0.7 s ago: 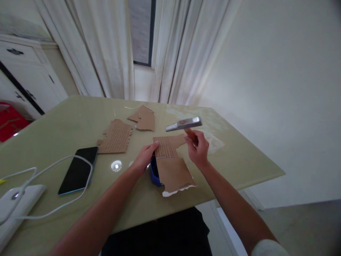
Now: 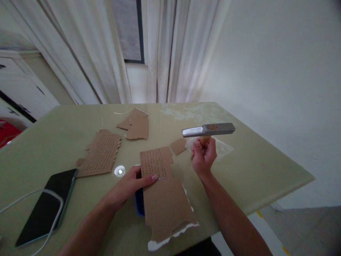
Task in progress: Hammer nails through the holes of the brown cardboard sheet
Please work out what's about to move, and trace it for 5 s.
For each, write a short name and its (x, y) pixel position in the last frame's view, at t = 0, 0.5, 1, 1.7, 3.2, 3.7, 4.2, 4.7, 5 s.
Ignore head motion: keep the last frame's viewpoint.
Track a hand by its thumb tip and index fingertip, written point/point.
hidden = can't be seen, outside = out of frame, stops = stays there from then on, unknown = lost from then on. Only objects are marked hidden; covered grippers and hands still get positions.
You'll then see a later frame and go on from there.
wooden-handled hammer: (205, 135) (213, 135) (184, 125) (169, 144) (206, 177) stops
perforated brown cardboard sheet with torn white edge: (163, 191) (161, 189) (162, 191) (156, 182) (163, 178) (171, 170) (171, 170) (167, 173) (168, 169)
small metal nail: hidden hidden hidden hidden hidden hidden hidden (153, 170) (153, 162)
left hand: (158, 175)/(157, 174) (157, 176)/(152, 176) (158, 176)/(152, 177) (148, 167)/(146, 167) (142, 159)/(141, 173) (152, 169)/(152, 164) (153, 171)/(153, 167) (151, 170)/(151, 170) (146, 165)/(145, 152)
right hand: (195, 141)/(198, 143) (212, 139)/(202, 141) (182, 139)/(186, 149) (174, 152)/(175, 150) (174, 147)/(169, 156) (176, 151)/(171, 149) (174, 150)/(170, 148) (165, 163)/(165, 152) (166, 159)/(169, 148)

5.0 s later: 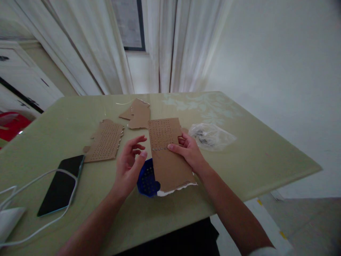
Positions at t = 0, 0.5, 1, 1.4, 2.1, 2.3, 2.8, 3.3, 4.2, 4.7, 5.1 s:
perforated brown cardboard sheet with torn white edge: (169, 156) (165, 159) (167, 158) (173, 153) (174, 156) (171, 159) (167, 163) (168, 159) (170, 154) (171, 157) (170, 163)
small metal nail: (154, 149) (153, 156) (142, 156) (131, 151) hidden hidden hidden hidden hidden hidden hidden
small metal nail: hidden hidden hidden hidden hidden (156, 154) (153, 160) (155, 153) (127, 145) hidden hidden
left hand: (147, 151)/(146, 139) (147, 158)/(153, 160) (139, 158)/(140, 159) (128, 152)/(129, 151) (152, 155)/(154, 151) (153, 156)/(155, 156) (152, 158)/(153, 161) (151, 155)/(153, 153) (125, 144)/(125, 147) (139, 145)/(141, 142) (151, 157)/(154, 159)
right hand: (167, 146)/(170, 136) (163, 151)/(166, 138) (166, 149)/(168, 136) (173, 142)/(173, 133) (174, 147)/(171, 134) (172, 149)/(169, 135) (165, 155)/(165, 139) (167, 150)/(169, 135) (171, 145)/(172, 134) (172, 148)/(172, 135) (169, 155)/(169, 138)

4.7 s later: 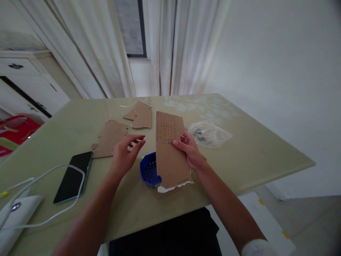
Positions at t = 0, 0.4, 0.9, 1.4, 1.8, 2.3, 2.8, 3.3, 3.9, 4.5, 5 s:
perforated brown cardboard sheet with torn white edge: (172, 150) (171, 156) (168, 156) (166, 155) (168, 154) (175, 145) (175, 146) (171, 155) (168, 158) (167, 155) (164, 157)
small metal nail: hidden (160, 151) (158, 149) (159, 150) (146, 146) (134, 144) hidden hidden hidden hidden hidden
small metal nail: hidden hidden hidden hidden hidden hidden hidden hidden (160, 152) (160, 150) (151, 150)
left hand: (143, 141)/(144, 139) (154, 150)/(156, 152) (150, 149)/(153, 144) (154, 151)/(159, 151) (144, 146)/(147, 146) (131, 144)/(134, 145) (140, 140)/(142, 140) (155, 149)/(157, 150) (154, 153)/(155, 155) (155, 152)/(158, 149) (149, 152)/(155, 150)
right hand: (173, 142)/(172, 131) (170, 148)/(170, 134) (167, 146)/(169, 134) (165, 149)/(168, 136) (167, 144)/(170, 133) (174, 136)/(175, 130) (173, 138)/(173, 130) (172, 146)/(170, 133) (167, 149)/(167, 136) (169, 145)/(170, 135) (166, 147)/(168, 139)

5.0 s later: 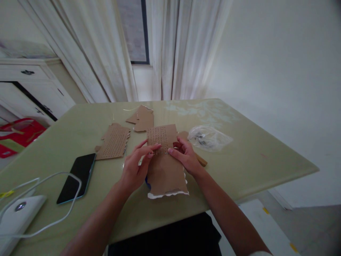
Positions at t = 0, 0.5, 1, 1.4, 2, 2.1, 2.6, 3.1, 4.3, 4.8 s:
perforated brown cardboard sheet with torn white edge: (165, 160) (172, 151) (170, 157) (169, 159) (163, 165) (164, 162) (165, 157) (164, 160) (171, 149) (171, 150)
small metal nail: (153, 153) (137, 151) hidden hidden hidden hidden hidden hidden hidden hidden
small metal nail: hidden hidden hidden hidden (161, 158) (162, 156) (162, 152) (158, 153) (138, 149) (136, 152)
left hand: (151, 155)/(157, 153) (134, 150)/(134, 153) (152, 151)/(156, 148) (154, 154)/(156, 156) (156, 157)/(160, 155) (156, 155)/(159, 151) (158, 155)/(160, 150) (153, 154)/(158, 154) (137, 147)/(136, 149) (136, 152)/(136, 150)
right hand: (167, 150)/(169, 143) (176, 142)/(177, 134) (173, 149)/(172, 136) (171, 151)/(170, 137) (166, 157)/(166, 142) (167, 154)/(168, 141) (169, 150)/(171, 138) (167, 152)/(169, 142) (177, 140)/(178, 135) (178, 140)/(178, 135)

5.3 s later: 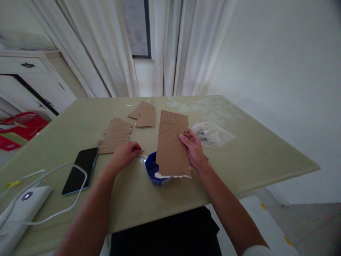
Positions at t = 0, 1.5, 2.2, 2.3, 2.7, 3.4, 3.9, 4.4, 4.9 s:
perforated brown cardboard sheet with torn white edge: (173, 145) (174, 145) (173, 145) (173, 145) (173, 145) (174, 145) (171, 158) (167, 159) (167, 155)
left hand: (140, 150)/(141, 152) (136, 152)/(134, 155) (128, 149)/(128, 151) (129, 150)/(129, 154) (140, 153)/(134, 155) (143, 144)/(142, 146) (159, 152)/(161, 154) (161, 153)/(161, 153) (162, 152)/(165, 149)
right hand: (179, 135)/(180, 130) (179, 135)/(180, 131) (180, 135)/(181, 131) (179, 135)/(180, 131) (179, 135)/(180, 131) (178, 139)/(180, 131) (177, 150)/(176, 136) (172, 153)/(173, 141) (172, 147)/(173, 139)

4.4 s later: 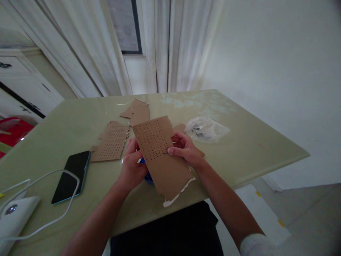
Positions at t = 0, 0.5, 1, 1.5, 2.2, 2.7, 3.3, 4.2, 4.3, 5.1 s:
perforated brown cardboard sheet with torn white edge: (162, 158) (162, 154) (164, 157) (164, 145) (162, 150) (158, 155) (156, 157) (163, 156) (163, 157) (161, 159)
small metal nail: (163, 154) (161, 149) (159, 150) (126, 140) hidden hidden hidden hidden hidden hidden
small metal nail: hidden hidden hidden hidden hidden (166, 150) (165, 154) (164, 151) (164, 153) (148, 155)
left hand: (156, 153)/(156, 153) (156, 152)/(159, 148) (152, 153)/(159, 155) (124, 139)/(125, 139) (149, 148)/(153, 144) (156, 155)/(157, 155) (158, 159)/(156, 159) (158, 154)/(163, 151) (159, 157)/(166, 154) (148, 153)/(150, 153)
right hand: (167, 152)/(167, 139) (166, 146)/(167, 137) (167, 148)/(168, 138) (171, 138)/(174, 132) (171, 146)/(175, 136) (168, 151)/(170, 140) (165, 153)/(166, 142) (164, 149)/(166, 141) (164, 150)/(168, 144) (163, 147)/(165, 144)

